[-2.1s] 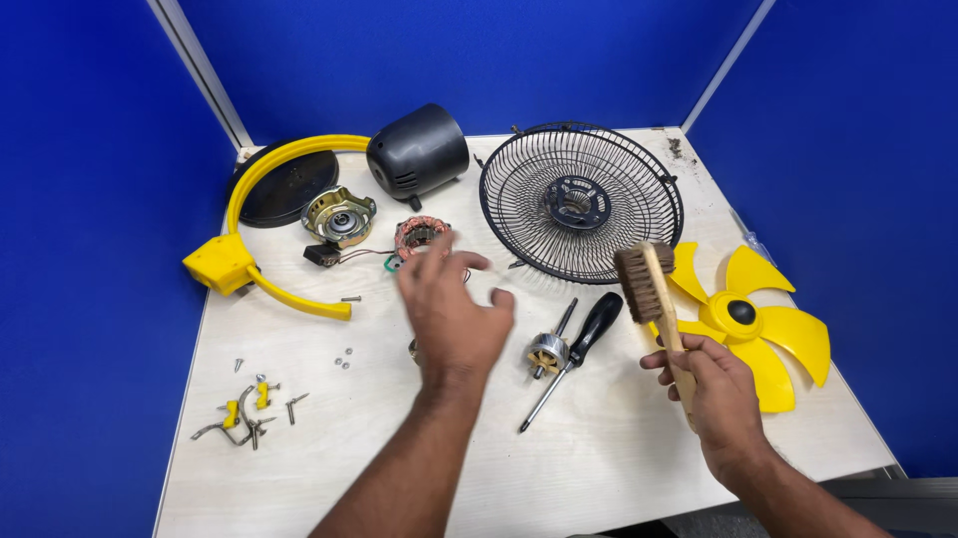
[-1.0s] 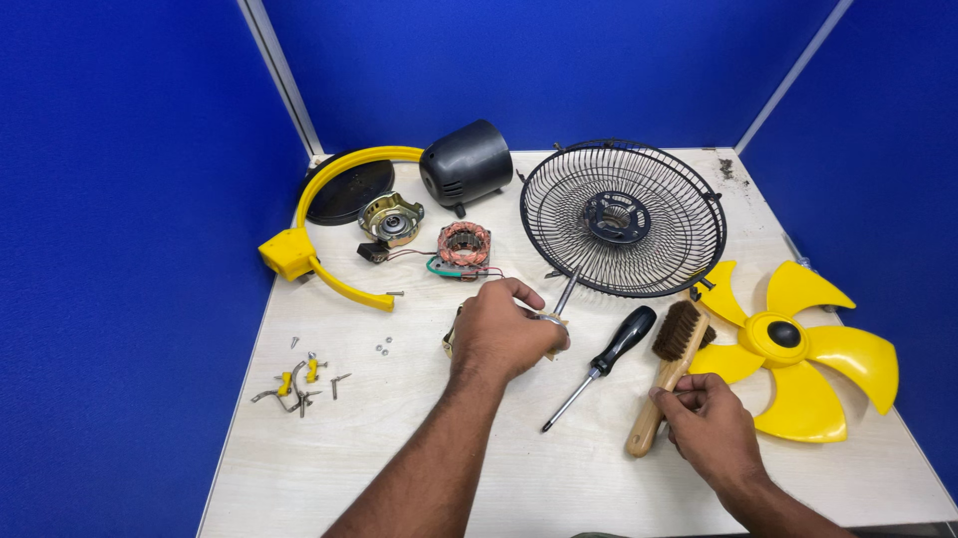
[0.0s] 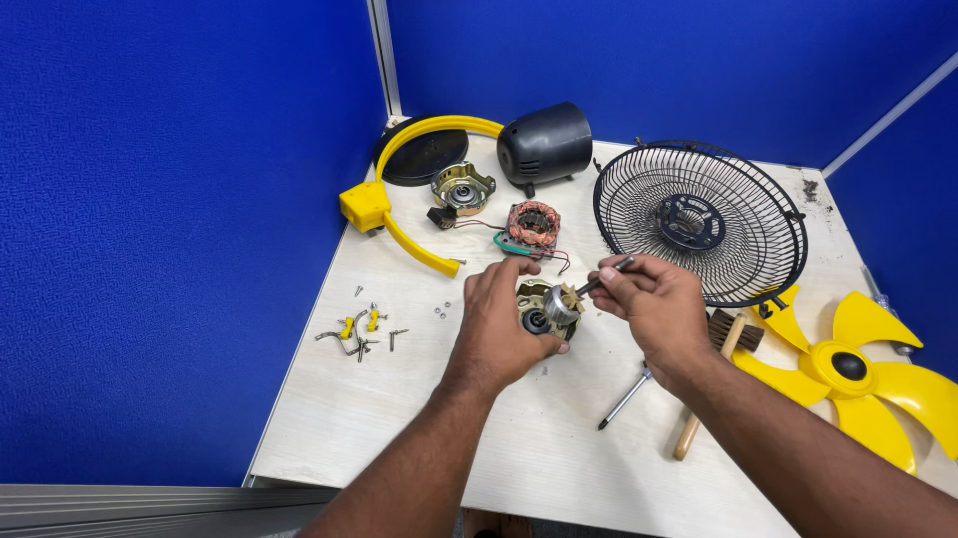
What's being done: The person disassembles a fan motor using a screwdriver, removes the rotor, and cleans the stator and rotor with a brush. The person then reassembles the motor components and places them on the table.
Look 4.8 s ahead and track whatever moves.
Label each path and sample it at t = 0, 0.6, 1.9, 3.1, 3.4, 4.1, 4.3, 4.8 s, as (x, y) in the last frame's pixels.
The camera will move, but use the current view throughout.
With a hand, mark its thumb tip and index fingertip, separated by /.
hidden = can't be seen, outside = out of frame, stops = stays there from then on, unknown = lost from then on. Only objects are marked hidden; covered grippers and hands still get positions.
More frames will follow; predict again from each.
metal rotor with shaft: (564, 302) (557, 304) (541, 313) (540, 306) (552, 311) stops
brass-coloured motor end cover: (537, 317) (538, 318) (536, 322) (534, 324) (542, 337) stops
left hand: (561, 349)/(532, 274) (558, 365)/(516, 300) (564, 361)/(522, 304) (513, 297)/(497, 270) (500, 276)/(505, 245) (470, 193)/(467, 212) (453, 191)/(457, 207) (453, 207)/(461, 209)
right hand: (606, 274)/(596, 267) (591, 275)/(583, 269) (547, 307)/(548, 294) (570, 314)/(542, 283) (582, 287)/(556, 269) (545, 243)/(544, 223) (540, 254)/(538, 227) (544, 263)/(543, 231)

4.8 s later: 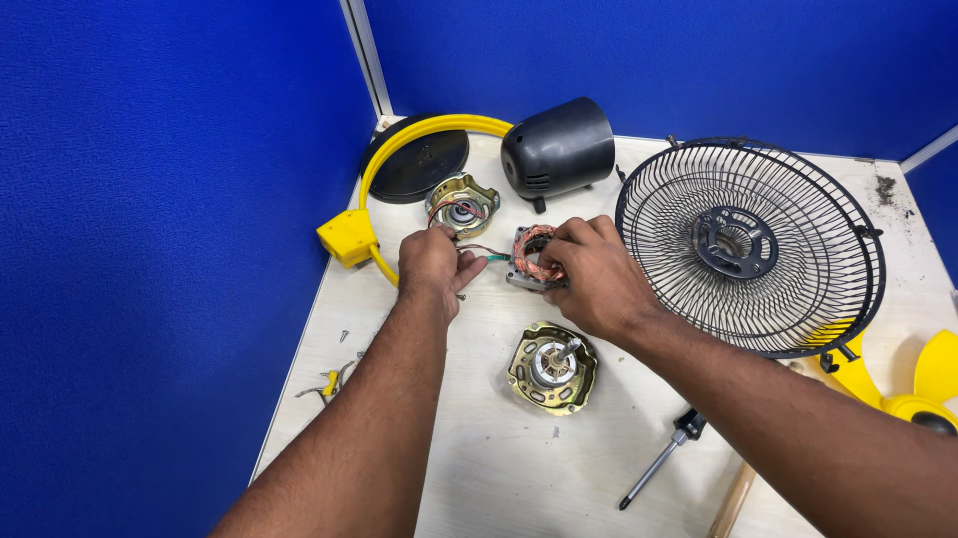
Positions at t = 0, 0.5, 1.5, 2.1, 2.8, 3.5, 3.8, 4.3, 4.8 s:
brass-coloured motor end cover: (552, 372) (552, 372) (552, 372) (552, 372) (552, 372) (552, 372) (552, 372) (548, 396) (557, 397)
copper-wound stator with wires: (539, 256) (549, 257) (571, 325) (601, 360) (572, 378) (568, 381) stops
left hand: (446, 234)/(457, 234) (443, 240)/(460, 227) (532, 294)/(483, 269) (563, 329)/(506, 291) (551, 353)/(501, 330) (545, 355)/(502, 341) (548, 361)/(495, 349) (549, 434)/(479, 345) (567, 429)/(491, 325)
right hand: (550, 304)/(548, 265) (554, 293)/(559, 253) (574, 381)/(576, 343) (594, 420)/(629, 288) (569, 437)/(585, 322) (565, 439)/(577, 329) (568, 438)/(579, 328) (574, 443)/(564, 327) (579, 436)/(568, 332)

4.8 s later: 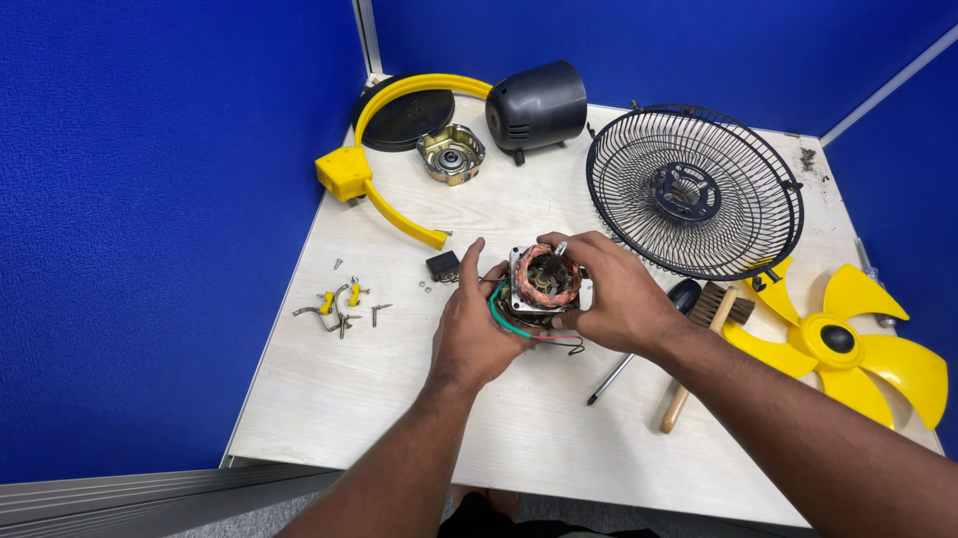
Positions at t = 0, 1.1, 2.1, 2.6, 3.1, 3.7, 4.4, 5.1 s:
metal rotor with shaft: (546, 281) (546, 281) (546, 281) (546, 281) (546, 281) (546, 281) (546, 281) (547, 242)
brass-coloured motor end cover: (530, 317) (525, 302) (523, 290) (524, 288) (529, 289) (534, 291) (539, 299) (512, 277)
copper-wound stator with wires: (545, 279) (538, 272) (537, 261) (537, 255) (544, 257) (539, 261) (538, 258) (550, 263)
left hand: (541, 328)/(475, 241) (551, 328)/(511, 260) (551, 316)/(513, 256) (557, 316)/(517, 260) (555, 298)/(516, 253) (566, 311)/(509, 235) (574, 303)/(507, 244) (559, 318)/(511, 246)
right hand: (552, 327)/(543, 241) (541, 320)/(532, 245) (544, 310)/(533, 243) (552, 301)/(531, 238) (554, 304)/(530, 237) (547, 251)/(546, 229) (547, 259)/(543, 219) (531, 317)/(538, 232)

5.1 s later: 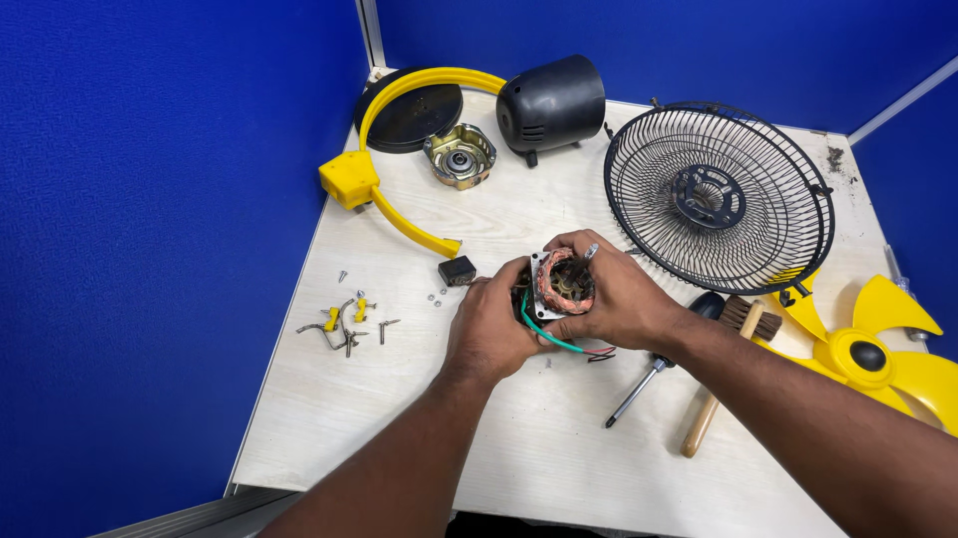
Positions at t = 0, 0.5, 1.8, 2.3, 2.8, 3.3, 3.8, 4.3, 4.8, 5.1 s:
brass-coloured motor end cover: (527, 306) (523, 300) (545, 322) (542, 311) (539, 316) (532, 319) (545, 314) (557, 328) stops
copper-wound stator with wires: (564, 284) (566, 285) (564, 283) (568, 264) (561, 276) (558, 283) (559, 269) (560, 271) (570, 270) (577, 275)
left hand: (574, 342)/(522, 262) (563, 344)/(517, 245) (568, 339)/(525, 267) (568, 332)/(527, 265) (571, 328)/(528, 265) (569, 329)/(529, 271) (566, 330)/(526, 264) (554, 333)/(518, 238) (587, 280)/(586, 234) (585, 260)/(592, 250)
right hand: (544, 342)/(552, 249) (552, 335)/(546, 251) (553, 332)/(550, 255) (572, 312)/(542, 240) (564, 325)/(533, 243) (563, 330)/(528, 252) (535, 315)/(549, 241) (554, 322)/(549, 244) (552, 320)/(561, 244) (551, 323)/(565, 248)

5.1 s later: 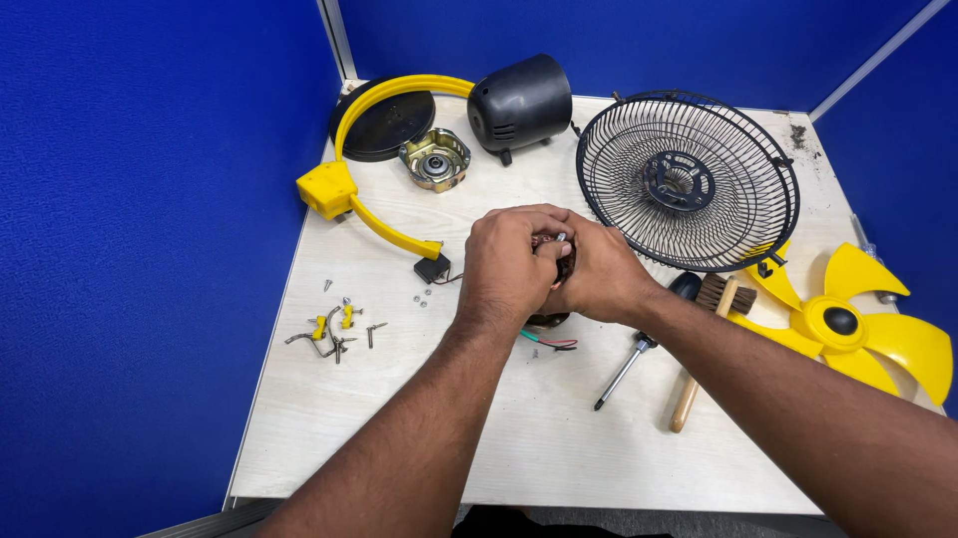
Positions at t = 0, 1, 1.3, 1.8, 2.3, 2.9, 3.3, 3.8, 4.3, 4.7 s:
metal rotor with shaft: (557, 251) (557, 251) (557, 251) (557, 251) (557, 251) (557, 251) (551, 264) (567, 254) (583, 232) (562, 225)
brass-coloured motor end cover: (548, 318) (548, 318) (548, 318) (548, 318) (548, 318) (548, 318) (522, 316) (525, 286) (541, 283) (539, 290)
copper-wound stator with wires: (555, 260) (550, 267) (550, 274) (548, 287) (548, 280) (545, 272) (547, 269) (564, 260) (564, 232) (553, 230)
left hand: (562, 245)/(569, 236) (565, 299)/(549, 232) (515, 209)/(518, 234) (519, 205)/(515, 257) (519, 233)/(522, 255) (472, 200)/(479, 210) (484, 325)/(489, 333) (488, 218)/(534, 241) (517, 182)/(563, 232) (513, 184)/(560, 212)
right hand: (536, 309)/(544, 236) (545, 319)/(543, 215) (588, 221)/(569, 249) (568, 241)/(558, 261) (567, 235)/(557, 264) (558, 261)/(510, 224) (528, 310)/(525, 256) (564, 236)/(549, 242) (551, 259)/(560, 215) (521, 265)/(538, 206)

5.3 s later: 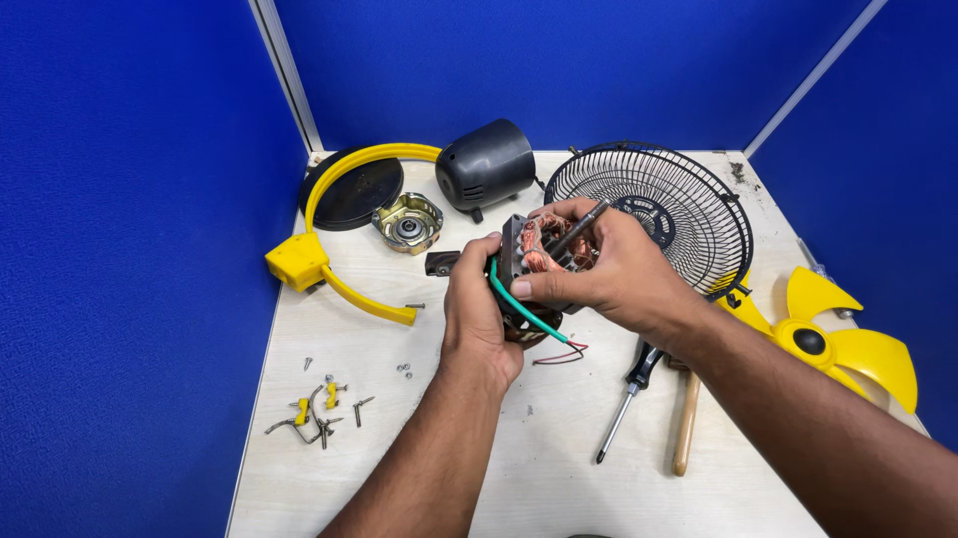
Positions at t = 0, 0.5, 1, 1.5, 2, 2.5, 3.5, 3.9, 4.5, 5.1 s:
metal rotor with shaft: (554, 254) (560, 243) (570, 229) (540, 259) (515, 269) (496, 301) (496, 308) (495, 311) (514, 284) (519, 303)
brass-coloured motor end cover: (528, 321) (527, 310) (524, 282) (525, 294) (509, 292) (493, 317) (488, 320) (490, 322) (487, 316) (500, 332)
copper-wound stator with wires: (542, 257) (544, 250) (562, 226) (587, 200) (631, 139) (612, 250) (583, 244) (581, 225) (513, 281) (520, 299)
left hand: (492, 230)/(525, 241) (490, 235)/(516, 246) (536, 230)/(531, 209) (518, 270)/(527, 248) (518, 262)/(509, 252) (491, 292)/(492, 294) (487, 299)/(481, 307) (486, 300)/(481, 304) (441, 267)/(500, 279) (490, 266)/(513, 285)
right hand: (522, 287)/(538, 227) (531, 268)/(538, 223) (570, 224)/(566, 204) (597, 205)/(589, 162) (647, 117)/(629, 91) (622, 197)/(594, 226) (617, 235)/(575, 232) (617, 214)/(574, 225) (533, 268)/(513, 266) (544, 268)/(523, 265)

